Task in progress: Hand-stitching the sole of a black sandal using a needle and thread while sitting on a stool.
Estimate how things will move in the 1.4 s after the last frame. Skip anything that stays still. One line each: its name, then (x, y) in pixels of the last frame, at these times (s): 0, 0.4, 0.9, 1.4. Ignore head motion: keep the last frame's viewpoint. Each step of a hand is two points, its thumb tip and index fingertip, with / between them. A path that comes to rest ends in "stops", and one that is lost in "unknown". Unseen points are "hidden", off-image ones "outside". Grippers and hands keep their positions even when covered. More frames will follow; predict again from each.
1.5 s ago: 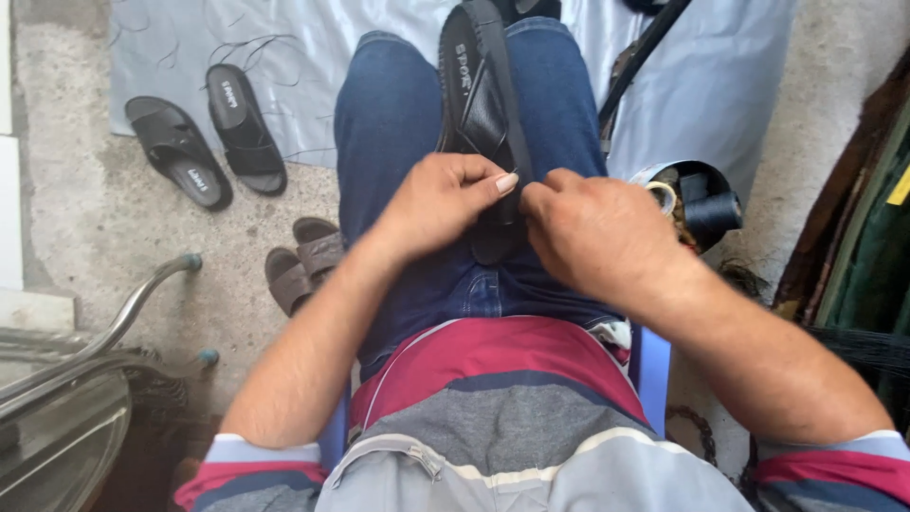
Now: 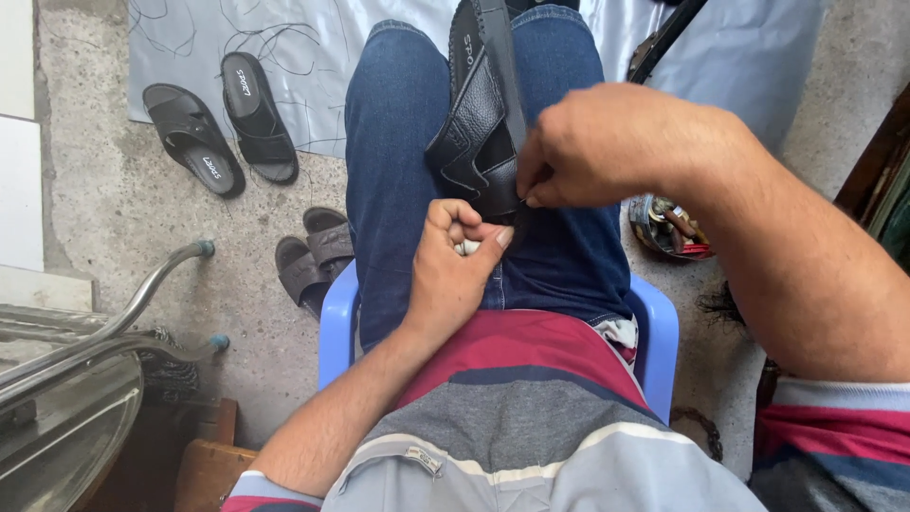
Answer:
metal-handled stitching awl: hidden hidden (577, 193) (575, 217)
small silver metal tool: (466, 247) (459, 244) (478, 230) (467, 232)
left hand: (504, 231)/(477, 218) (504, 235)/(493, 183) (510, 217)/(513, 206) (516, 242)/(518, 231)
right hand: (542, 196)/(530, 197) (616, 210)/(556, 178) (532, 213)/(517, 190) (549, 228)/(549, 224)

